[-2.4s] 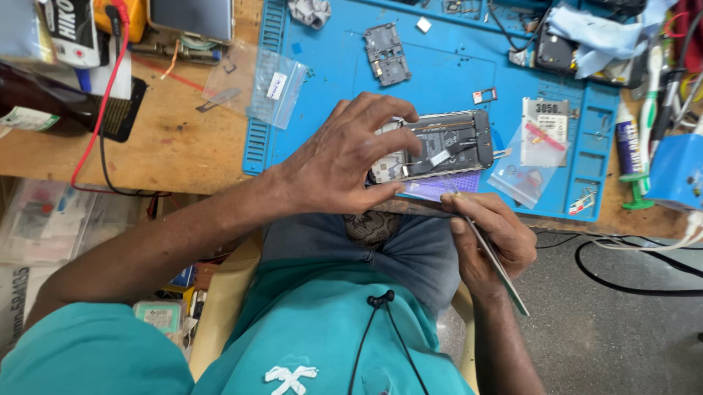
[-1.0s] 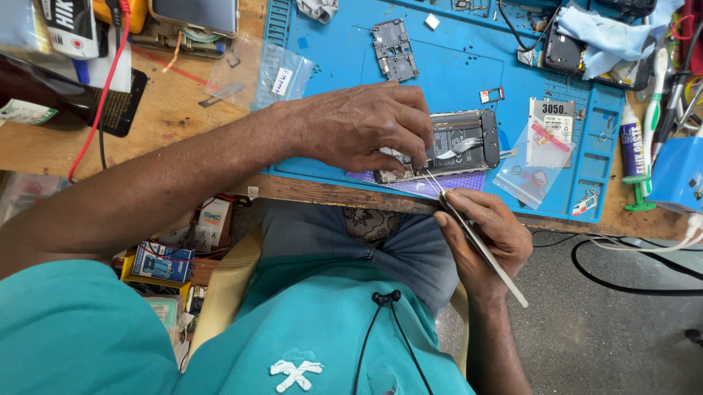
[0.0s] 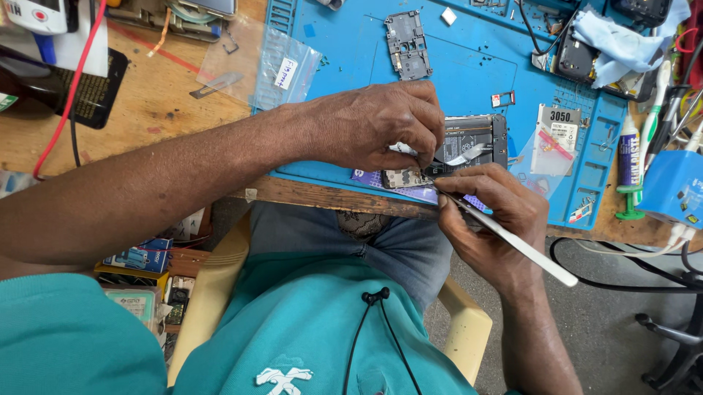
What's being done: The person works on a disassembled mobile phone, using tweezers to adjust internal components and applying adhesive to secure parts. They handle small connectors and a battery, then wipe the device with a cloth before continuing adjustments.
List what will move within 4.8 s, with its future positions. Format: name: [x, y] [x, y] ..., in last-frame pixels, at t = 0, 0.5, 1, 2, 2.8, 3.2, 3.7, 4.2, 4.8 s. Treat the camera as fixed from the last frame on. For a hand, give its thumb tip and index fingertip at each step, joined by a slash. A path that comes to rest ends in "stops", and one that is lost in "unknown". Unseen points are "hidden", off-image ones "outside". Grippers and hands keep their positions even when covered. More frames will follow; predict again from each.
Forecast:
disassembled phone: [445, 150] [443, 150] [442, 149] [443, 151] [443, 154] [452, 162] [467, 164] [479, 177] [484, 173]
metal tweezers: [500, 232] [506, 199] [507, 198] [471, 250] [439, 253] [475, 260] [519, 290] [562, 295] [634, 282]
left hand: [413, 175]/[417, 167] [409, 172]/[414, 166] [406, 173]/[418, 166] [405, 174]/[419, 167] [404, 178]/[421, 171] [402, 188]/[409, 168] [423, 190]/[417, 185] [440, 146]/[438, 129] [434, 196]/[475, 117]
right hand: [442, 198]/[440, 179] [441, 189]/[436, 173] [441, 188]/[438, 171] [430, 204]/[434, 195] [418, 206]/[422, 203] [445, 219]/[454, 212] [493, 242]/[504, 235] [532, 239]/[547, 234] [623, 228]/[629, 207]

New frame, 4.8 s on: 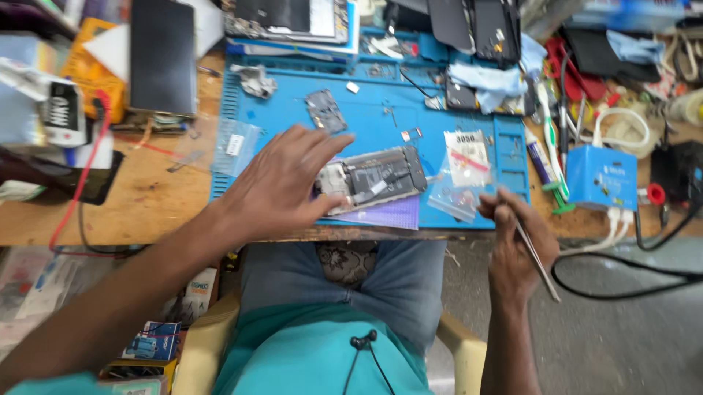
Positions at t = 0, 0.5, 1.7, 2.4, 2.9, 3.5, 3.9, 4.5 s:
metal tweezers: [531, 249] [438, 224] [512, 155] stops
clear zip bag with red stripe: [459, 183] [459, 183] [459, 183] [468, 177] [401, 283] [361, 291] [358, 291] [352, 284]
left hand: [335, 203]/[343, 140] [326, 219]/[317, 157] [342, 256]/[333, 217] [318, 239]/[300, 201] [387, 311]/[386, 248] [369, 289]/[371, 282] [366, 294]/[358, 289] [357, 293]/[342, 283]
right hand: [502, 204]/[504, 188] [403, 212]/[418, 201] [461, 217]/[468, 198] [474, 210]/[460, 188] [439, 293]/[442, 280] [381, 296]/[384, 274] [381, 295]/[384, 280] [375, 293]/[366, 281]

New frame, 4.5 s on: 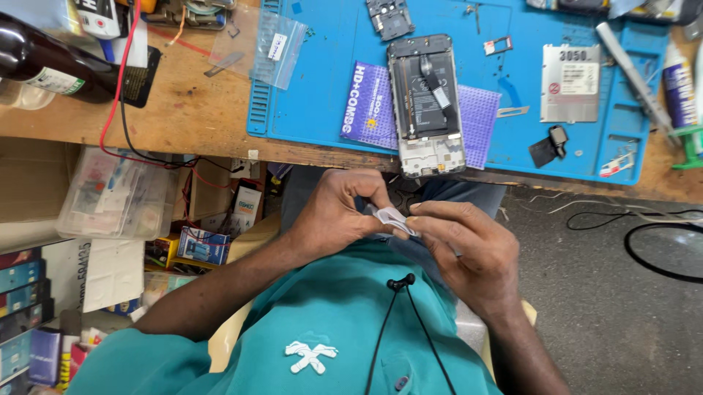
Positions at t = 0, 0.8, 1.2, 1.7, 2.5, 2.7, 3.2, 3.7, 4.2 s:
clear zip bag with red stripe: [395, 222] [416, 238] [407, 247] [573, 86] outside outside outside outside hidden
small flex cable: hidden hidden hidden hidden hidden [552, 69] [570, 105] [587, 141] [492, 140]
left hand: [401, 232]/[386, 219] [443, 270]/[439, 227] [441, 278]/[431, 238] [545, 200]/[597, 12] outside outside outside outside [434, 143]/[445, 123]
right hand: [423, 235]/[415, 220] [439, 252]/[440, 240] [422, 261]/[424, 249] [647, 118]/[626, 94] [584, 101]/[576, 61] [566, 92]/[569, 60] [585, 87]/[586, 72] [610, 154]/[626, 140] [500, 146]/[503, 126]

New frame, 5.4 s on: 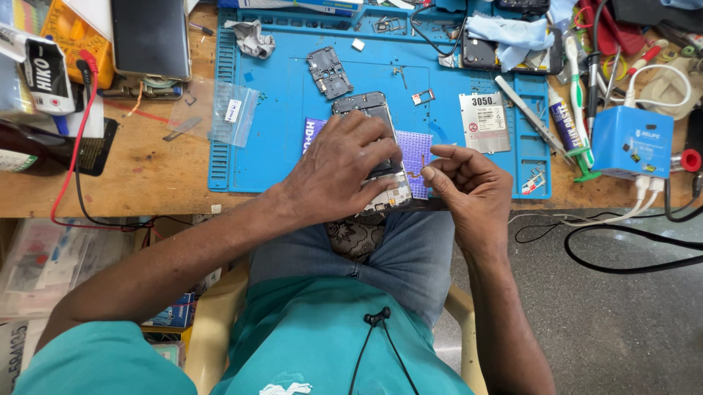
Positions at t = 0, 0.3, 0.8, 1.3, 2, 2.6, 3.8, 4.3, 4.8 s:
disassembled phone: [373, 154] [374, 152] [371, 152] [370, 144] [371, 139] [369, 163] [370, 165] [355, 158] [355, 158]
small flex cable: [418, 170] [414, 171] [409, 169] [449, 165] [438, 159] stops
black and white glue tube: [47, 75] [47, 75] [47, 75] [47, 75] [47, 75] [47, 75] [47, 75] [18, 41] [25, 26]
left hand: [396, 190]/[395, 160] [399, 166]/[399, 154] [378, 161]/[397, 158] [364, 176]/[371, 143] [385, 169]/[415, 143] [374, 143]/[389, 134] [351, 185]/[365, 125] outside [104, 48]/[129, 23]
right hand: [426, 172]/[434, 151] [416, 173]/[424, 161] [411, 170]/[415, 163] [457, 160]/[462, 148] [358, 209]/[422, 163] [383, 199]/[419, 145] unknown

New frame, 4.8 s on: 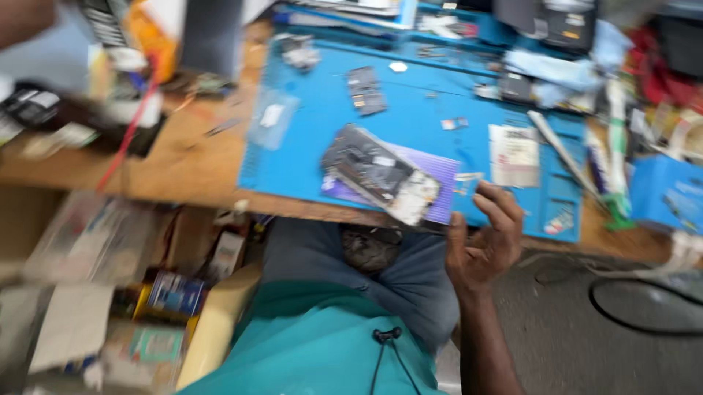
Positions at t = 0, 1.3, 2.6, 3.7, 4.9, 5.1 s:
black and white glue tube: [108, 22] [412, 279] [431, 269] [471, 195] [463, 194] [463, 194]
left hand: [171, 48]/[196, 29] [383, 280]/[396, 246] [396, 258]/[400, 241] [392, 208]/[397, 185] [372, 188]/[376, 171] [373, 195]/[379, 172]
right hand: [461, 212]/[482, 201] [414, 304]/[459, 296] [448, 280]/[456, 253] [455, 192]/[470, 174] [440, 189]/[451, 174] [438, 189]/[451, 175]

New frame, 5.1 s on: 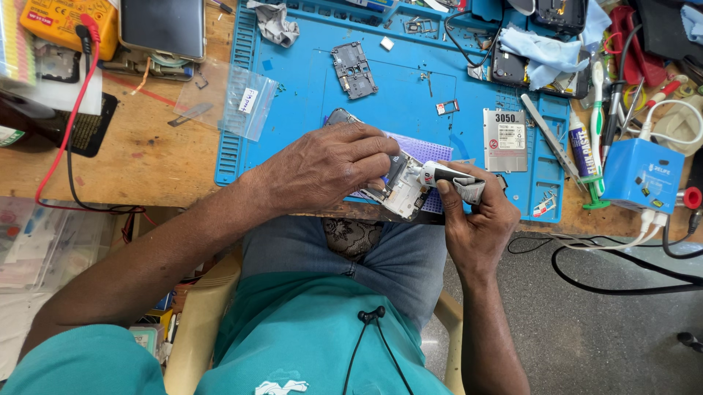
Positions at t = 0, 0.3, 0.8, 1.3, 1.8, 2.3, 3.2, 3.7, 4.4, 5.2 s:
black and white glue tube: [453, 180] [453, 179] [452, 178] [455, 179] [456, 181] [456, 181] [451, 186] [451, 188] [455, 191] [508, 231]
left hand: [372, 193]/[379, 168] [373, 200]/[378, 169] [373, 203]/[381, 168] [374, 200]/[380, 167] [376, 201]/[382, 166] [374, 210]/[380, 169] [376, 202]/[385, 168] [376, 188]/[384, 166] [379, 208]/[382, 171] [423, 220]/[430, 201]
right hand: [439, 184]/[452, 169] [441, 183]/[453, 168] [438, 183]/[451, 168] [442, 182]/[454, 168] [443, 181]/[458, 166] [444, 182]/[459, 167] [438, 189]/[452, 173] [440, 190]/[452, 175] [445, 192]/[457, 179] [513, 243]/[512, 216]

